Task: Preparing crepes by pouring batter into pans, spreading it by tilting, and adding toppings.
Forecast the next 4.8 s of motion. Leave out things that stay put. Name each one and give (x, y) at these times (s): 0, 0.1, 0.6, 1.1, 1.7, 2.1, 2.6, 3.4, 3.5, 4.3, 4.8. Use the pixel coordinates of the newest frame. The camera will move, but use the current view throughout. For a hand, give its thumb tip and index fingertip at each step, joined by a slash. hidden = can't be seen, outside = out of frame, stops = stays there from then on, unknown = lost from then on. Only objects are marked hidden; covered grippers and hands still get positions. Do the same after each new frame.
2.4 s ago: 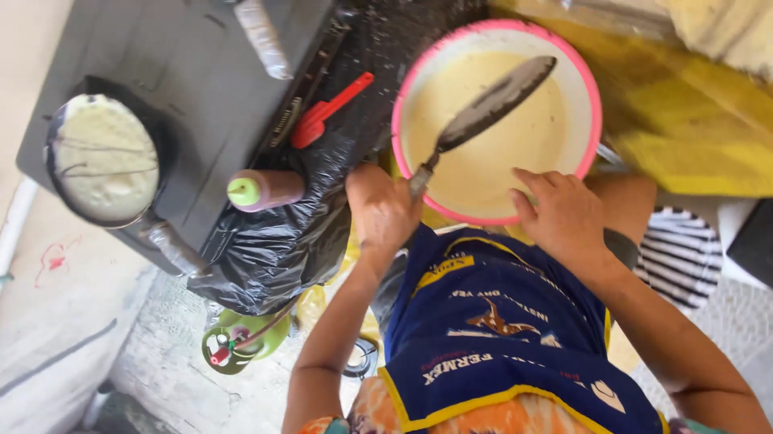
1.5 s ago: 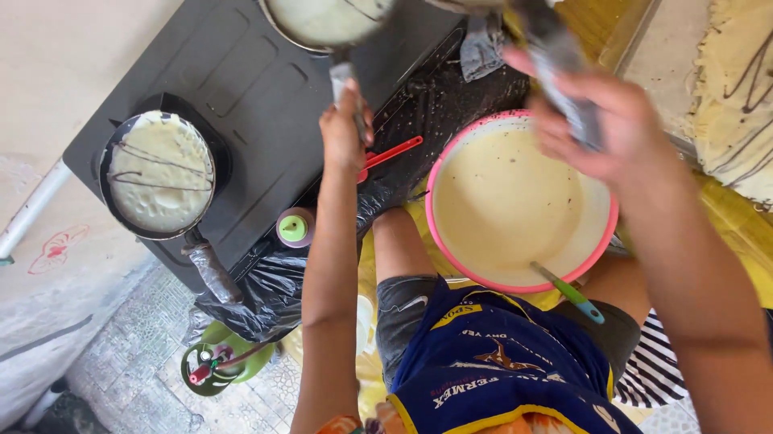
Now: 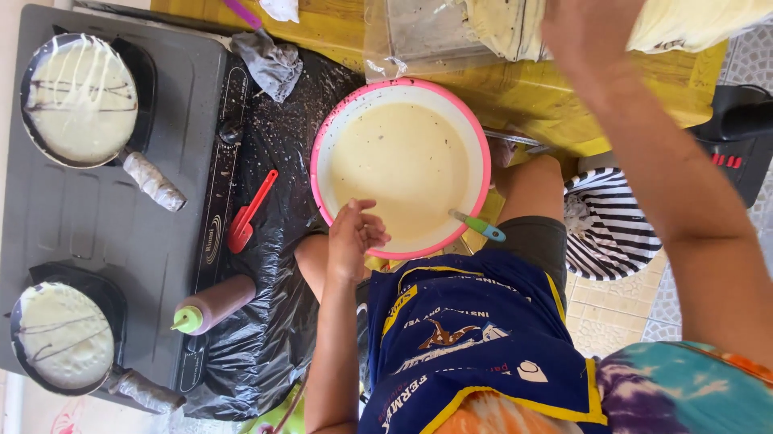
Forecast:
black crepe pan with wrapped handle: hidden (469, 22) (69, 279) (79, 421) (417, 202) (405, 195) (45, 387) (150, 233) (236, 187) (574, 252) (310, 189)
sauce squeeze bottle with green cap: (217, 304) (217, 304) (220, 300) (222, 295) (465, 183) (523, 207) (226, 286) (215, 326) stops
red plastic spatula: (251, 212) (251, 212) (251, 212) (251, 212) (251, 212) (251, 212) (251, 212) (288, 181) (361, 135) (621, 273) (492, 181)
left hand: (348, 202)/(370, 203) (367, 197)/(374, 184) (275, 329)/(270, 319) outside (400, 301)/(398, 310) (391, 292)/(387, 302) outside/(181, 431) (266, 341)/(265, 341) (308, 311)/(308, 313) (518, 300)/(499, 306) (342, 341)/(349, 337)

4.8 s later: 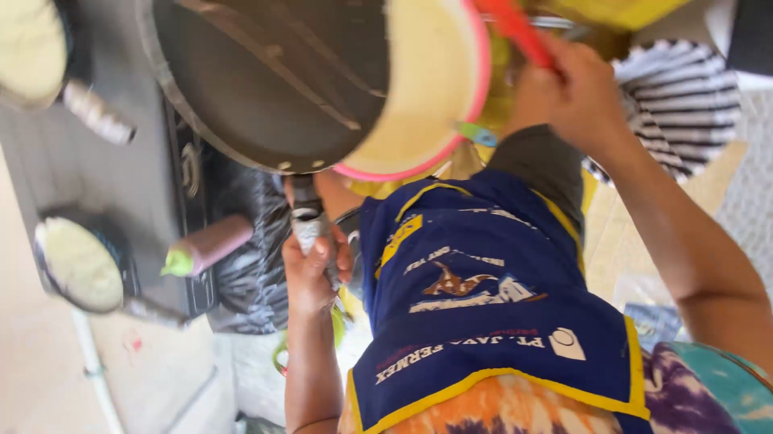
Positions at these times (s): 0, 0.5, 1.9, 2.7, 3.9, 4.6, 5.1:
black crepe pan with wrapped handle: (268, 60) (125, 205) (298, 66) (266, 50) (375, 43) (366, 39) (295, 76)
red plastic spatula: (517, 29) hidden (228, 124) stops
metal ladle with green handle: (475, 133) hidden (386, 56) (365, 45) outside (414, 40) (454, 89)
left hand: (325, 243)/(338, 240) (278, 280)/(285, 280) (316, 147)/(326, 164) (353, 144)/(364, 148) (398, 176)/(404, 183) (383, 177)/(391, 182) (301, 186)/(284, 198)
right hand: (542, 81)/(536, 44) (253, 117)/(213, 100) (477, 64)/(461, 36) (478, 67)/(450, 35) (548, 54)/(539, 2) (506, 67)/(503, 24) (486, 98)/(498, 83)

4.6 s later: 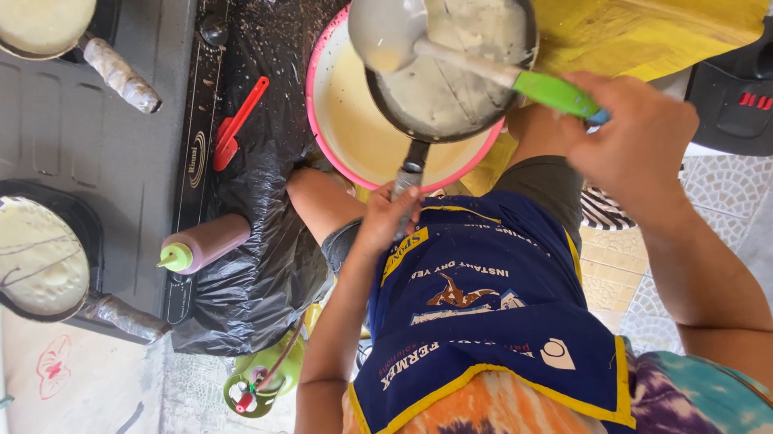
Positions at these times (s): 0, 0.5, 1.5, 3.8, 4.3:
black crepe pan with wrapped handle: (451, 58) (380, 77) (359, 84) (46, 255) (46, 255)
black crepe pan with wrapped handle: (39, 257) (39, 257) (39, 257) outside outside
metal ladle with green handle: (483, 69) (479, 121) (510, 143) stops
left hand: (414, 190)/(417, 197) (331, 187)/(314, 196) (361, 193)/(353, 195) (158, 316)/(154, 316) (378, 154)/(317, 109)
right hand: (567, 108)/(574, 71) (510, 134)/(522, 123) (372, 227)/(362, 210) outside (382, 22)/(395, 103)

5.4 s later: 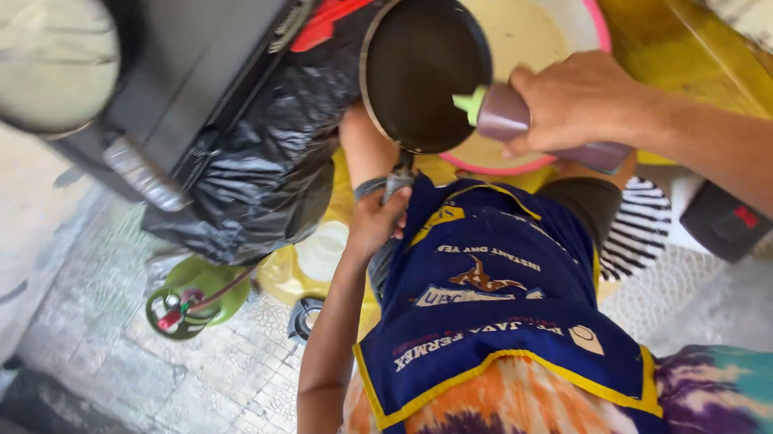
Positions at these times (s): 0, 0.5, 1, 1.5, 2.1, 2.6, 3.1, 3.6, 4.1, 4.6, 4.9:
black crepe pan with wrapped handle: (426, 75) (555, 96) (357, 28) (150, 34) (456, 35) (472, 34) (475, 14) (451, 15) (528, 13) (534, 40) (546, 16)
sauce squeeze bottle with green cap: (543, 125) (639, 151) (569, 55) (268, 81) (258, 92) stops
metal ladle with green handle: (573, 139) (573, 139) (573, 139) (573, 139) (576, 91) (613, 100) (611, 36) outside (615, 20) (642, 25) (721, 8)
left hand: (403, 192)/(402, 213) (494, 187)/(481, 207) (386, 170)/(386, 175) (304, 228)/(288, 213) (430, 135)/(428, 149) (426, 119)/(400, 127) (429, 92)/(425, 123) (427, 136)/(440, 153) (467, 86)/(469, 119) (478, 123)/(460, 149) (474, 126)/(465, 147)
right hand: (511, 155)/(535, 92) (610, 161)/(653, 130) (554, 72)/outside (279, 128)/(282, 17) (609, 99)/(611, 99) (674, 138)/(683, 113) (671, 88)/(674, 56) (698, 43)/(701, 2) (658, 91)/(666, 44) (654, 97)/(673, 61) (728, 117)/(760, 70)

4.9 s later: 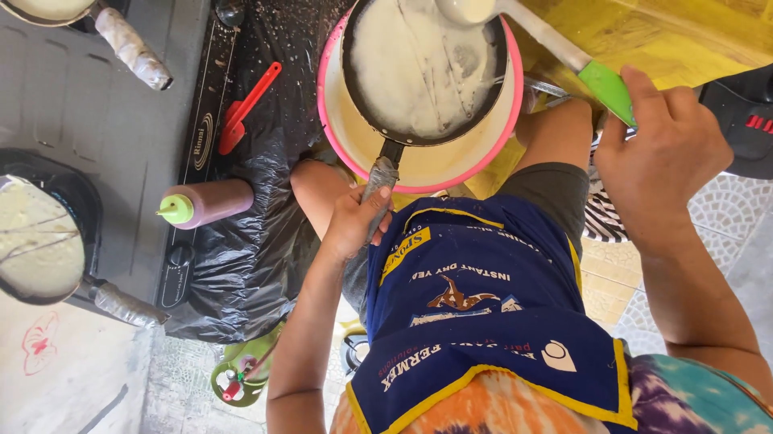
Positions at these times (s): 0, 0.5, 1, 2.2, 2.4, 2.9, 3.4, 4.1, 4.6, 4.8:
black crepe pan with wrapped handle: (51, 7) (51, 7) (51, 7) (51, 7) (51, 7) outside outside outside outside outside
black crepe pan with wrapped handle: (424, 63) (404, 65) (355, 70) (413, 101) (396, 98) (353, 120) outside outside outside outside
metal ladle with green handle: (546, 39) (539, 56) (521, 108) (481, 156) (487, 163) (492, 166) (498, 169) stops
left hand: (385, 190)/(387, 207) (365, 188)/(374, 206) (353, 195)/(353, 204) (366, 193)/(346, 207) (373, 190)/(350, 204) (381, 207)/(390, 225) (106, 64)/(156, 78) (69, 49)/(123, 38) (285, 165)/(250, 152) (410, 143)/(381, 99)
right hand: (623, 116)/(629, 69) (600, 117)/(618, 78) (573, 146)/(587, 132) (509, 160)/(513, 168) (510, 173)/(510, 168) (106, 58)/(144, 69) outside (670, 19)/outside outside (488, 42)/(512, 40)

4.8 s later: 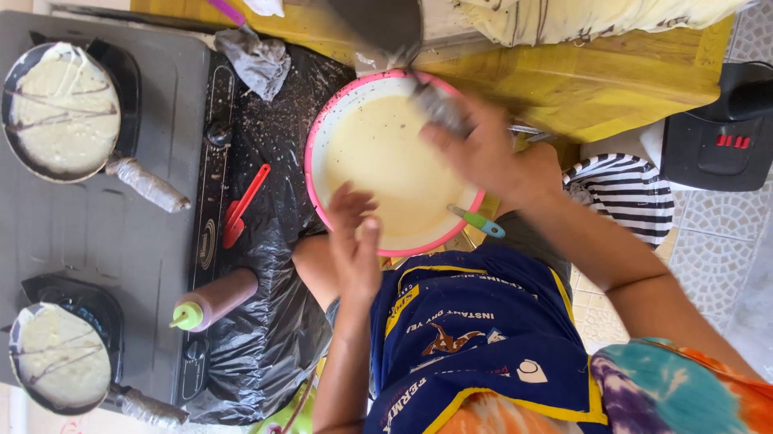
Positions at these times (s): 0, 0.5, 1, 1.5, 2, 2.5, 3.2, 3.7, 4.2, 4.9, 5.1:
black crepe pan with wrapped handle: (374, 18) (57, 358) (167, 328) (412, 187) (380, 164) (180, 257) (248, 253) stops
sauce squeeze bottle with green cap: (217, 300) (217, 300) (248, 257) (453, 172) (508, 175) (286, 262) (227, 275) (225, 235) (223, 238) (201, 246) (201, 246)
metal ladle with green handle: (473, 219) (473, 219) (473, 219) (473, 219) (473, 219) (473, 219) hidden hidden hidden (430, 175) (427, 144)
translucent plastic measuring jug: (355, 348) (355, 348) (355, 348) (355, 348) (355, 348) (355, 348) (355, 348) (355, 348) (342, 339) (278, 400) (276, 345)
left hand: (375, 218)/(347, 186) (257, 387)/(245, 375) (266, 407)/(272, 404) (404, 295)/(403, 304) (368, 294)/(376, 302) (221, 354)/(241, 357) (243, 372)/(263, 373) (355, 349)/(373, 347) (353, 344)/(357, 336) outside (259, 408)/(257, 395)
right hand: (423, 131)/(441, 126) (246, 284)/(245, 268) (238, 284)/(222, 238) (443, 197)/(448, 149) (482, 206)/(479, 150) (293, 302)/(259, 261) (229, 301)/(194, 283) (230, 256)/(201, 238) (237, 269)/(199, 233) (451, 181)/(463, 174) (456, 151)/(458, 149)

